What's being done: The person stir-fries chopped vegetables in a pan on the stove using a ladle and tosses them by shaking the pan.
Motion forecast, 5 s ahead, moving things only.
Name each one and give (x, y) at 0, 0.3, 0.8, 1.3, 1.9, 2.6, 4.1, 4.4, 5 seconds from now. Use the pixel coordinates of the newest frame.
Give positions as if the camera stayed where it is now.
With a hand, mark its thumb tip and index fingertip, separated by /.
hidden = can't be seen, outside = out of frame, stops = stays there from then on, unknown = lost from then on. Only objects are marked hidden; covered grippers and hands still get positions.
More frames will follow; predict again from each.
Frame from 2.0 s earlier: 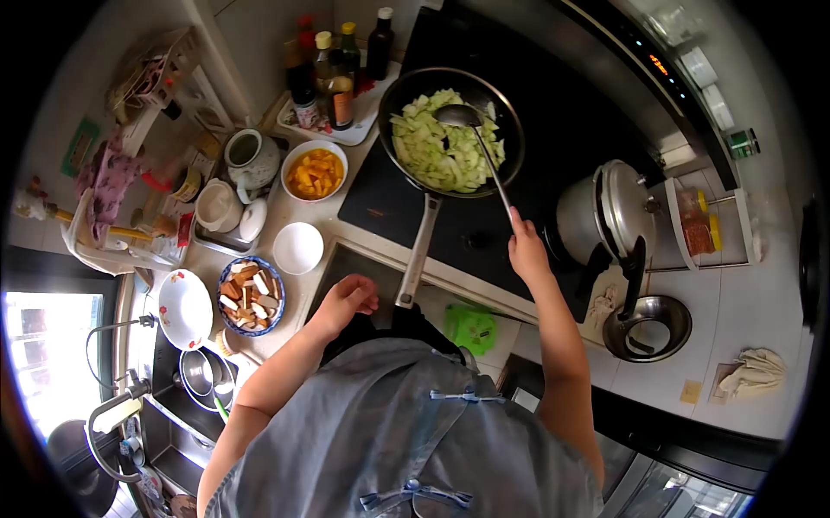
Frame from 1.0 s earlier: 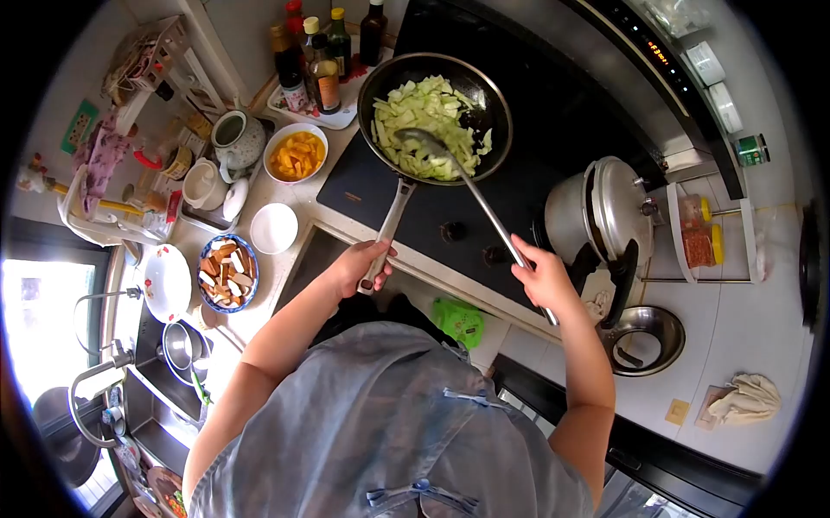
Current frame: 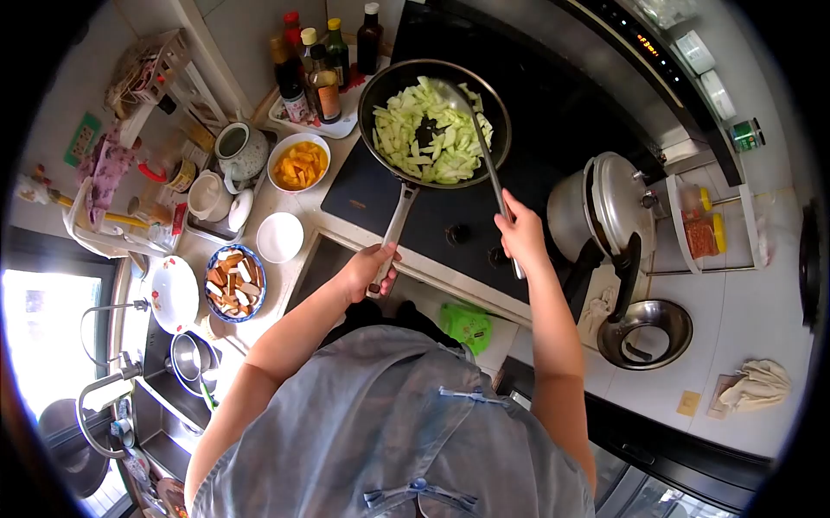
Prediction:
long steel ladle: (486, 155) (464, 184) (498, 154) (475, 145) (520, 170) (485, 196) (475, 186) (467, 162) (505, 160)
right hand: (497, 219)/(503, 192) (491, 248)/(490, 217) (500, 211)/(510, 187) (481, 191)/(487, 171) (565, 237)/(555, 206) (525, 261)/(521, 230) (498, 252)/(499, 228) (472, 223)/(480, 201) (502, 214)/(514, 194)

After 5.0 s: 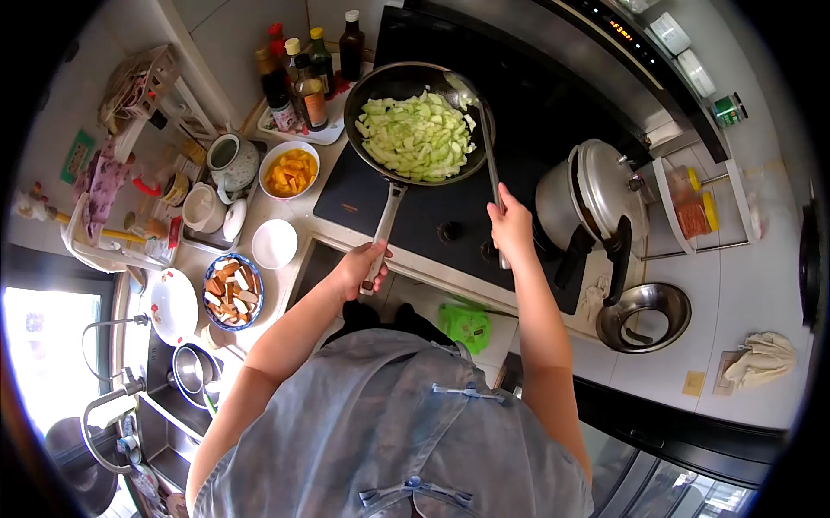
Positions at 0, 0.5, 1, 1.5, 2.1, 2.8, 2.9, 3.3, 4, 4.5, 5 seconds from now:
black frying pan with steel handle: (419, 126) (418, 126) (418, 126) (417, 126) (416, 125) (412, 139) (401, 148) (402, 142) (401, 137) (418, 127) (431, 115)
long steel ladle: (489, 153) (483, 148) (492, 166) (482, 194) (503, 196) (537, 196) (535, 196) (544, 187) (533, 188) (527, 173) (512, 168)
left hand: (383, 239)/(388, 258) (384, 240)/(388, 257) (383, 238)/(389, 255) (382, 239)/(388, 258) (390, 235)/(374, 238) (352, 261)/(342, 264) (336, 266)/(331, 269) (319, 280)/(312, 287) (308, 273)/(313, 268) (350, 249)/(332, 251) (381, 220)/(379, 218)
right hand: (490, 206)/(500, 186) (485, 196)/(494, 176) (544, 221)/(534, 192) (512, 247)/(504, 238) (503, 284)/(512, 260) (524, 293)/(532, 267) (520, 292)/(527, 264) (522, 287)/(531, 259) (518, 288)/(525, 261) (517, 268)/(523, 242) (503, 247)/(509, 224)

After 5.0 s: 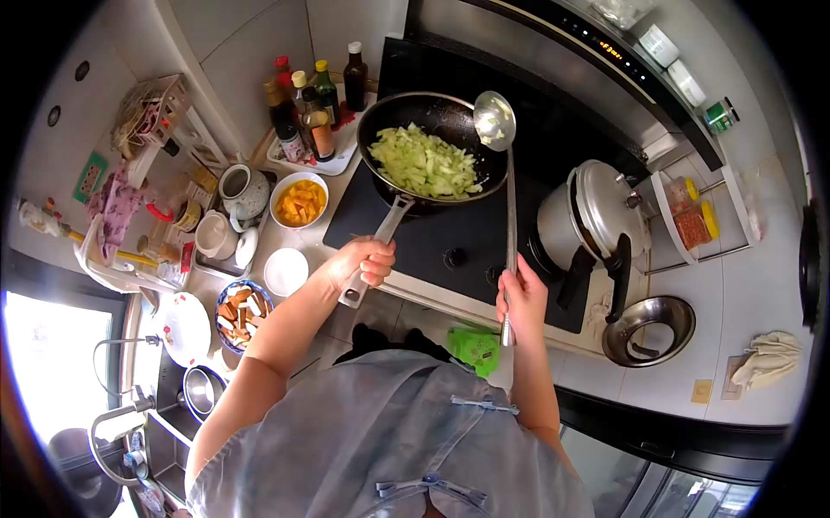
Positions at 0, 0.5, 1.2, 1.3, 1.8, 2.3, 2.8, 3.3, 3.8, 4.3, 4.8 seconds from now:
long steel ladle: (511, 197) (484, 197) (440, 182) (450, 193) (492, 196) (484, 186) (463, 225) (447, 196) (454, 180) (470, 181) (480, 205)
left hand: (389, 251)/(387, 249) (388, 261)/(383, 260) (385, 267)/(381, 265) stops
right hand: (505, 273)/(510, 251) (482, 252)/(486, 238) (473, 231)/(471, 206) (510, 241)/(496, 215) (523, 261)/(526, 238) (500, 239)/(506, 219) (509, 285)/(504, 262) (475, 254)/(477, 231) (465, 232)/(470, 213) (483, 236)/(488, 217) (501, 260)/(502, 242)

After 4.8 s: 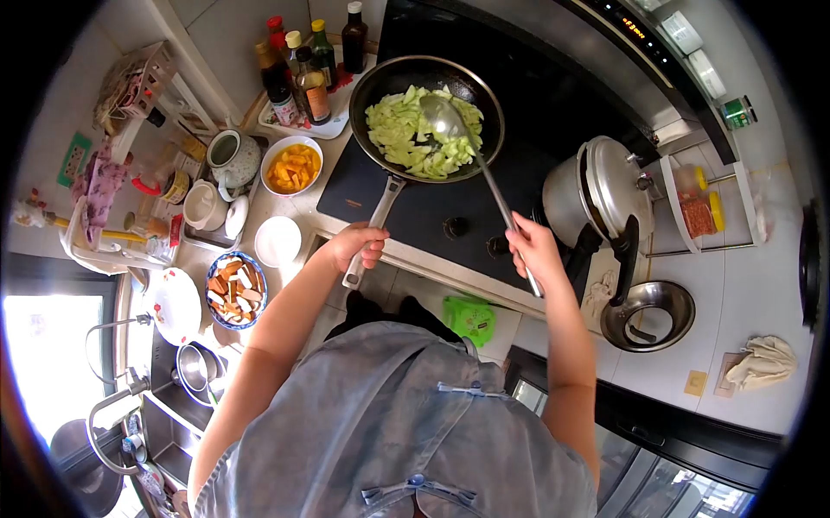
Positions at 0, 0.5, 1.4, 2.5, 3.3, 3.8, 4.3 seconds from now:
long steel ladle: (486, 174) (465, 193) (494, 195) (506, 198) (476, 195) (493, 187) (505, 199)
right hand: (508, 233)/(508, 214) (501, 261)/(499, 237) (503, 260)/(501, 241) (557, 253)/(549, 230) (519, 255)/(513, 235) (519, 243)/(515, 234) (544, 246)/(540, 248)

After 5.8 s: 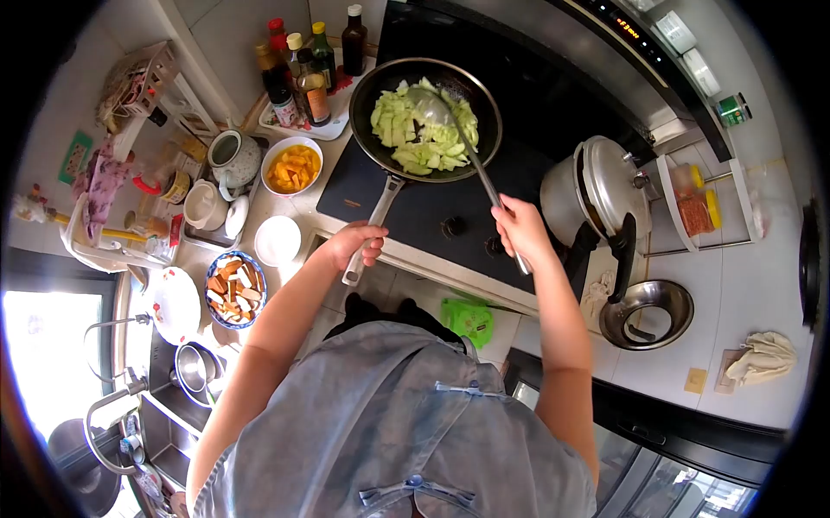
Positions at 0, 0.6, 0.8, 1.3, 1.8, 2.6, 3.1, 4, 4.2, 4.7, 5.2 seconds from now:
long steel ladle: (473, 158) (471, 173) (473, 145) (481, 173) (484, 162) (514, 159) (490, 189) (473, 197) (458, 185) (471, 183) (489, 154)
left hand: (385, 230)/(377, 235) (385, 230)/(375, 236) (386, 229)/(377, 235) (386, 230)/(377, 235) (386, 229)/(376, 235) (386, 230)/(377, 235) (384, 231)/(378, 234) (342, 323)/(339, 332) (352, 325)/(353, 335) (362, 329)/(365, 334) (359, 329)/(365, 334)
right hand: (494, 211)/(490, 204) (505, 227)/(499, 220) (480, 197)/(482, 191) (506, 231)/(501, 220) (491, 219)/(488, 211) (546, 227)/(548, 203) (538, 259)/(527, 253) (522, 268)/(518, 244) (501, 246)/(494, 229) (518, 253)/(513, 233) (503, 211)/(502, 198)

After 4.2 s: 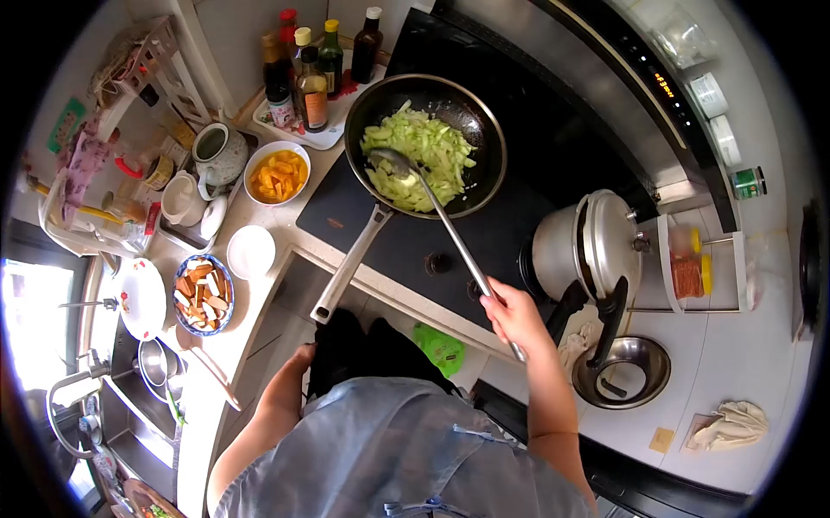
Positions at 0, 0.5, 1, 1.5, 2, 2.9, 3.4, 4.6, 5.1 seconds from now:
long steel ladle: (450, 228) (464, 226) (488, 197) (458, 234) (445, 215) (463, 225) (459, 242) (483, 203) (455, 245)
left hand: (319, 345)/(319, 355) (328, 349)/(331, 354) (326, 350)/(331, 356) (314, 351)/(320, 356) (306, 350)/(313, 355) (296, 346)/(301, 355) (290, 282)/(308, 289) (343, 278)/(351, 292) (343, 278)/(353, 292)
right hand: (485, 301)/(480, 281) (501, 310)/(500, 286) (493, 262)/(494, 247) (498, 310)/(491, 289) (473, 289)/(475, 267) (489, 298)/(482, 286) (497, 323)/(490, 302) (486, 266)/(489, 249) (487, 321)/(479, 311)

